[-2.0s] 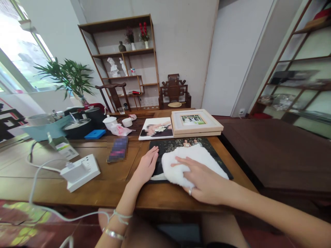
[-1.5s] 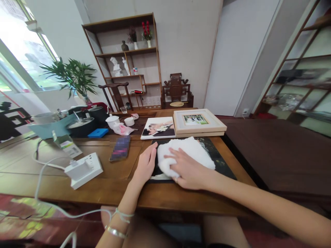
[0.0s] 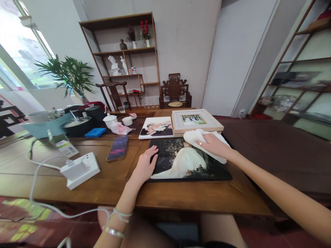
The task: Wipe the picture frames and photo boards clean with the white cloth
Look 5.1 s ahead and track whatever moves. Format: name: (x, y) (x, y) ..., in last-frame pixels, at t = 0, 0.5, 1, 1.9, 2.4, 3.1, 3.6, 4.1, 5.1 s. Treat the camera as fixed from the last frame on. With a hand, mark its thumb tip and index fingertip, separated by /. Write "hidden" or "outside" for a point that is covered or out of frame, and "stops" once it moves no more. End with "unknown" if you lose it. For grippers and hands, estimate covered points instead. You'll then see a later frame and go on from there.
white cloth: (206, 143) (202, 170) (208, 143) (191, 144) (193, 168) (188, 153) (192, 161) (267, 100) (235, 149)
large dark wedding photo board with white back and stand: (185, 158) (185, 158) (185, 158) (185, 158) (185, 158) (188, 161) (192, 155) (206, 124) (186, 160)
left hand: (157, 155)/(160, 150) (158, 155)/(161, 151) (158, 155)/(160, 151) (157, 153)/(160, 149) (150, 147)/(150, 144) (154, 150)/(147, 142) (156, 135)/(148, 128) (182, 157)/(168, 150) (152, 143)/(156, 144)
right hand: (197, 141)/(196, 143) (198, 194)/(195, 194) (201, 143)/(200, 143) (177, 150)/(177, 149) (192, 193)/(190, 193) (176, 170)/(174, 167) (188, 179)/(187, 188) (233, 106)/(243, 101) (235, 162)/(243, 169)

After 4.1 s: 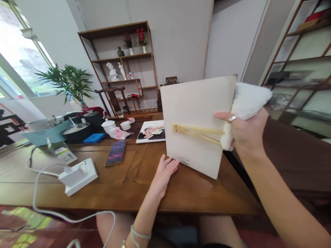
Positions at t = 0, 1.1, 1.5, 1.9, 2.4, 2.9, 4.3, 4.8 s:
white cloth: (247, 105) (225, 151) (214, 157) (212, 157) (212, 157) (223, 128) (216, 179) (199, 146)
large dark wedding photo board with white back and stand: (197, 127) (180, 163) (177, 164) stops
left hand: (176, 160)/(164, 153) (148, 147)/(152, 148) (147, 149)/(150, 149) (153, 150)/(149, 154) (159, 159)/(148, 156) (156, 159)/(156, 151) stops
right hand: (218, 111)/(227, 106) (225, 163)/(233, 170) (217, 173)/(210, 176) (214, 174)/(208, 176) (213, 173)/(207, 175) (222, 149)/(216, 146) (220, 203)/(207, 206) (191, 156)/(186, 155)

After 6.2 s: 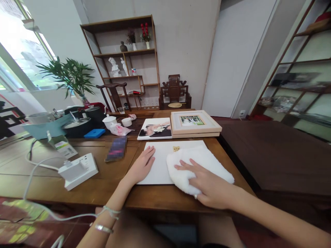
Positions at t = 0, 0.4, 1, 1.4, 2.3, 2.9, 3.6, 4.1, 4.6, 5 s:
white cloth: (198, 169) (188, 144) (178, 169) (178, 147) (176, 149) (175, 163) (163, 145) (204, 146) (205, 156) (202, 144)
right hand: (199, 192)/(191, 194) (176, 152)/(174, 153) (174, 195)/(167, 191) (167, 157)/(164, 155) (163, 160)/(160, 157) (177, 180)/(172, 181) (151, 148)/(152, 147) (197, 155)/(194, 156) (193, 168)/(194, 169) (188, 154)/(189, 155)

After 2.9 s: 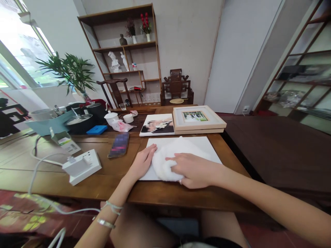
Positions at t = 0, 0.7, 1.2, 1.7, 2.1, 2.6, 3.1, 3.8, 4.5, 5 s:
white cloth: (178, 159) (165, 142) (208, 142) (209, 152) (206, 140) (213, 161) (210, 145) (203, 144) (190, 152) (188, 156)
right hand: (180, 176)/(176, 177) (154, 145)/(154, 144) (201, 151)/(198, 152) (197, 164)/(198, 165) (191, 151)/(192, 151) (209, 177)/(206, 181) (197, 154)/(197, 157) (186, 149)/(187, 151) (185, 172)/(180, 171) (175, 176)/(170, 172)

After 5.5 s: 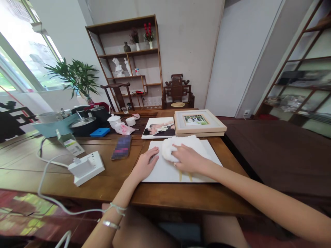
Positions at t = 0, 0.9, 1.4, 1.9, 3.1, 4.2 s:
white cloth: (185, 150) (182, 151) (182, 169) (184, 145) (168, 144) (207, 144)
right hand: (176, 162)/(173, 160) (173, 163)/(170, 161) (169, 191)/(164, 184) (171, 154)/(168, 152) (154, 146)/(157, 146) (196, 154)/(198, 155)

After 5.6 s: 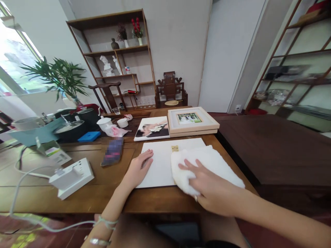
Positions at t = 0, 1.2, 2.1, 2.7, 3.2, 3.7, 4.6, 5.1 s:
white cloth: (204, 170) (192, 178) (182, 176) (175, 147) (180, 161) (169, 152) (168, 148) (184, 142)
left hand: (154, 159)/(156, 154) (153, 159)/(155, 154) (151, 159)/(155, 154) (151, 158)/(156, 153) (151, 158)/(155, 154) (146, 153)/(150, 146) (151, 158)/(154, 159) (150, 159)/(154, 158)
right hand: (199, 191)/(190, 190) (182, 206)/(176, 201) (168, 205)/(164, 195) (162, 163)/(158, 158) (171, 176)/(178, 173) (159, 175)/(156, 174) (151, 149)/(156, 150) (185, 149)/(181, 148)

